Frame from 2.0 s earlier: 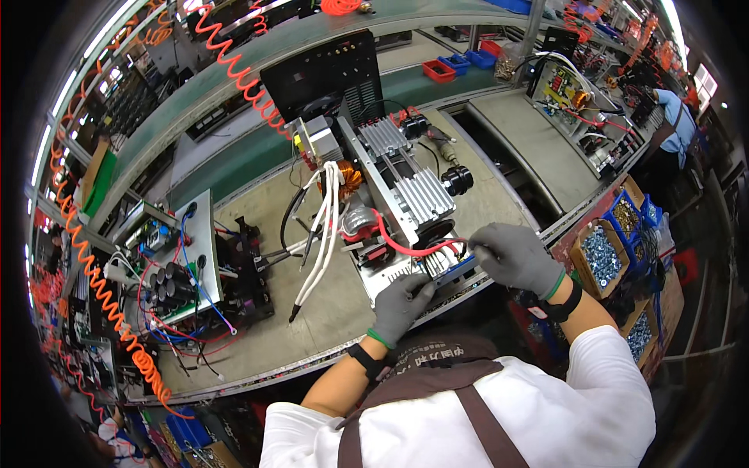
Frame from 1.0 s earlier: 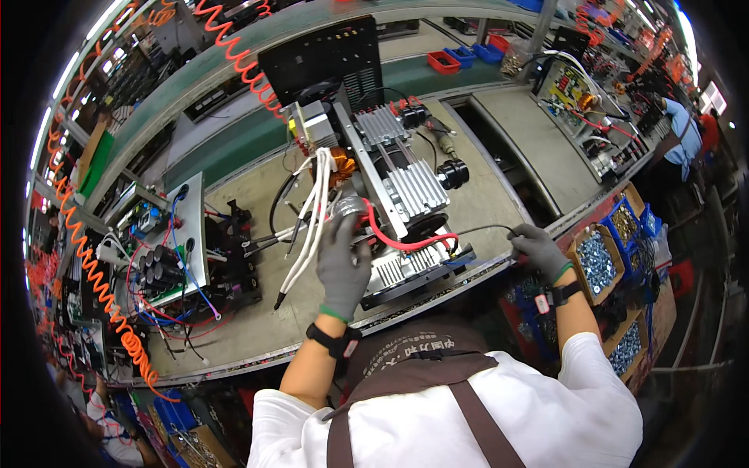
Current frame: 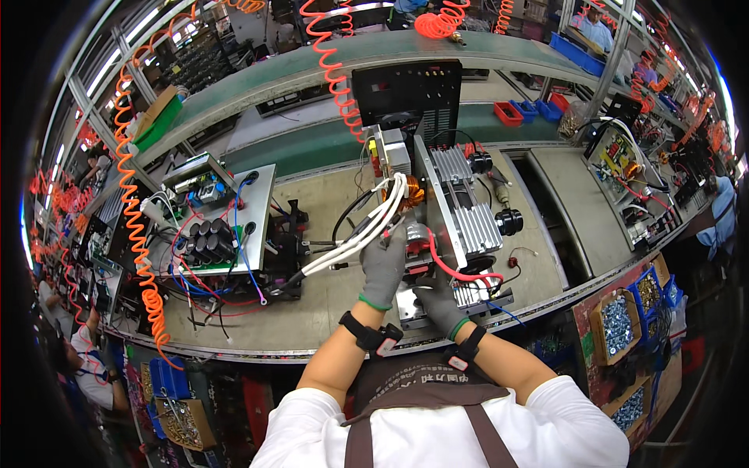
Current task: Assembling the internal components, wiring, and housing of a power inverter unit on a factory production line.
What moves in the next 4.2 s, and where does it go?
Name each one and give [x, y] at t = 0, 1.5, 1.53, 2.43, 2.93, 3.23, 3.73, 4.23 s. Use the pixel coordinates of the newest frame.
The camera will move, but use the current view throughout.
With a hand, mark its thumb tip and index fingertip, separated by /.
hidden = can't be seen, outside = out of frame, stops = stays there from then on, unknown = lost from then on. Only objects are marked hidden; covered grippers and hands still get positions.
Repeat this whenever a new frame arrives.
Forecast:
white cable bundle: [365, 234] [371, 236] [371, 236] [371, 236] [348, 267] [376, 198] [378, 198] [374, 204]
black cable bundle: [339, 225] [354, 203] [357, 201] [387, 249] [405, 312] [407, 270] [397, 281] [397, 290]
left hand: [403, 227]/[398, 222] [398, 237]/[388, 230] [399, 232]/[384, 221] [389, 286]/[383, 270] [422, 221]/[417, 187] [369, 215]/[360, 199] [368, 222]/[361, 200] [375, 247]/[379, 231]
right hand: [415, 289]/[419, 276] [378, 256]/[376, 248] [378, 250]/[375, 245] [382, 251]/[367, 252] [397, 282]/[392, 286] [406, 288]/[401, 297] [397, 319]/[394, 313] [392, 325]/[392, 315]

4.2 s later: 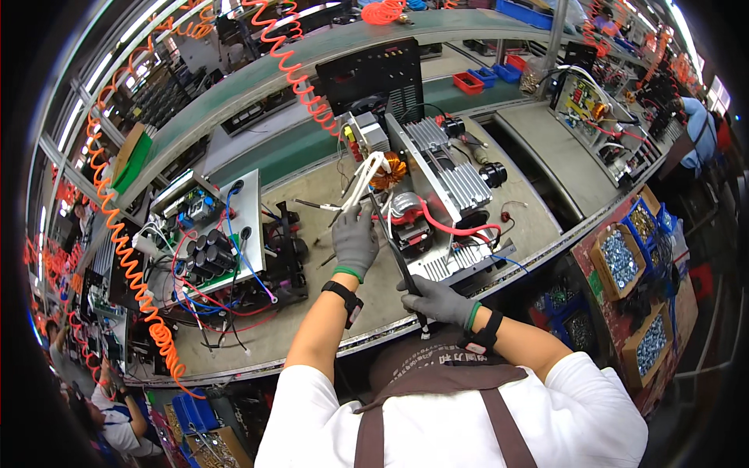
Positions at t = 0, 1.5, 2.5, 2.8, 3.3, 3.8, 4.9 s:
white cable bundle: [359, 187] [356, 203] [356, 203] [356, 203] [369, 203] [356, 200] [356, 200]
black cable bundle: [400, 263] [362, 273] [327, 261] [331, 257] [333, 255] hidden [343, 250]
left hand: [370, 229]/[370, 212] [349, 330]/[359, 334] [288, 301]/[304, 303] [288, 298]/[304, 301] [287, 291]/[291, 288] [383, 243]/[360, 202] [373, 262]/[368, 250]
right hand: [403, 300]/[400, 291] [379, 233]/[371, 235] [355, 254]/[349, 259] [364, 216]/[361, 216] [372, 248]/[376, 244] [355, 261]/[352, 255] [381, 262]/[379, 261]

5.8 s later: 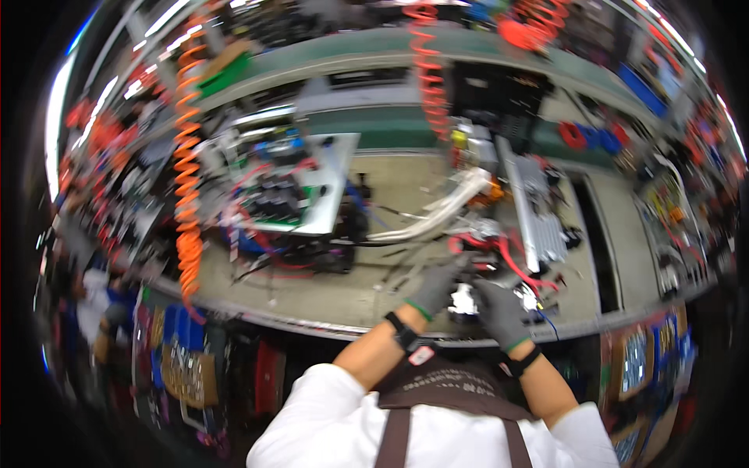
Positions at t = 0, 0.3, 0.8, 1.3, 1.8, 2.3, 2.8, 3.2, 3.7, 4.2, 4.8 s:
red-handled screwdriver: hidden hidden hidden hidden [678, 382] [678, 382] [658, 420] [651, 393] [625, 330] [511, 303] [546, 341]
left hand: [466, 253]/[474, 259] [482, 259]/[484, 255] [482, 264]/[483, 258] [462, 257]/[465, 244] [451, 255]/[442, 237] [474, 293]/[455, 281] [461, 283]/[443, 274] [470, 296]/[459, 296] [505, 309]/[494, 305] [492, 317]/[489, 307] [479, 315]/[474, 299]
right hand: [473, 295]/[475, 287] [481, 286]/[487, 274] [477, 288]/[486, 264] [483, 301]/[493, 282] [669, 380]/[670, 379] [675, 386]/[681, 381] [671, 404]/[667, 406] [674, 402]/[675, 399] [648, 346]/[635, 339] [510, 308]/[506, 294] [564, 346]/[569, 331]

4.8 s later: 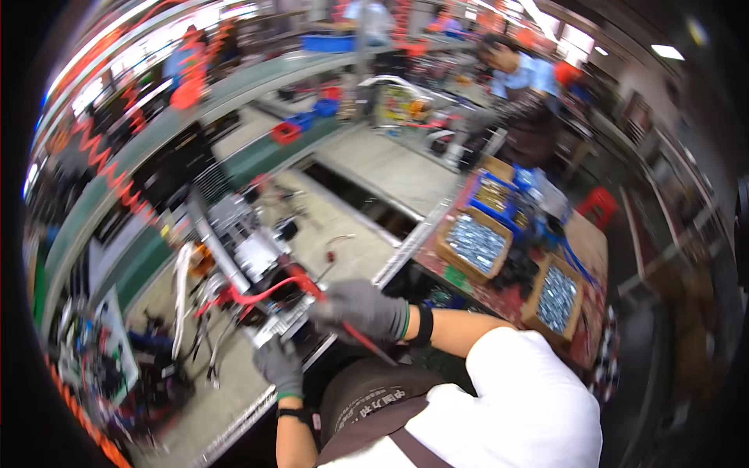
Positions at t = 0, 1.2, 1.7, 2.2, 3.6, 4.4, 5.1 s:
left hand: [290, 342]/[276, 335] [268, 360]/[252, 354] [282, 349]/[266, 345] [283, 350]/[267, 346] outside unknown
right hand: [334, 318]/[314, 307] [526, 217]/[526, 213] [460, 252]/[456, 237] [471, 232]/[469, 226] [347, 272]/[334, 263] [207, 432]/[198, 432] unknown

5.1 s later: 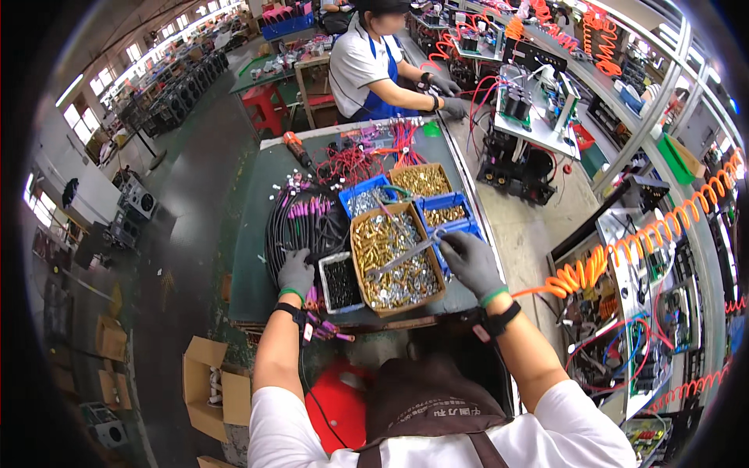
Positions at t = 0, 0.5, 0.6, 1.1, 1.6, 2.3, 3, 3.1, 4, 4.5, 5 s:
thin black wire with connector: hidden hidden hidden hidden [267, 226] [361, 279] [372, 278] [373, 278] [393, 276] [395, 266] [406, 263]
left hand: [309, 266]/[306, 252] [306, 269]/[306, 264] [307, 270]/[307, 264] [302, 262]/[301, 258] [274, 207]/[275, 205] [332, 228]/[341, 228] [345, 228]/[354, 232] [345, 228]/[354, 232] [392, 255]/[396, 255] [387, 244]/[391, 253] [318, 161]/[325, 165]
right hand: [445, 247]/[446, 241] [440, 229]/[448, 222] [440, 230]/[447, 222] [447, 218]/[448, 215] [446, 183]/[446, 183] [393, 282]/[386, 273] [400, 282]/[398, 274] [400, 281]/[399, 274] [404, 286]/[411, 277] [400, 282]/[396, 283] [454, 334]/[448, 332]

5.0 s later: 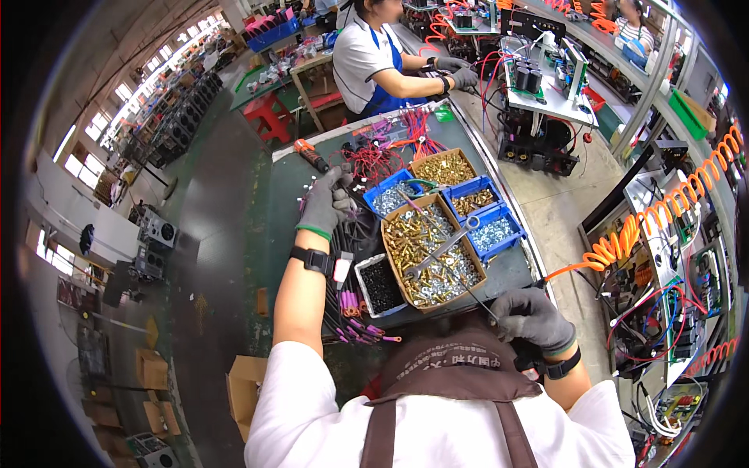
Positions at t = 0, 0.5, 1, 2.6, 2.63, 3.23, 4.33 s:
thin black wire with connector: [445, 260] [524, 233] [573, 349] [611, 463] [613, 463] [634, 452] [620, 463]
left hand: [336, 167]/[345, 169] [431, 149]/[451, 152] [490, 228]/[486, 228] outside outside [643, 442]/[629, 451] [625, 464]/[619, 464]
right hand: [503, 327]/[496, 325] [541, 345]/[535, 341] [546, 410]/[541, 402] outside outside [630, 460]/[635, 457] [613, 467]/[617, 464]

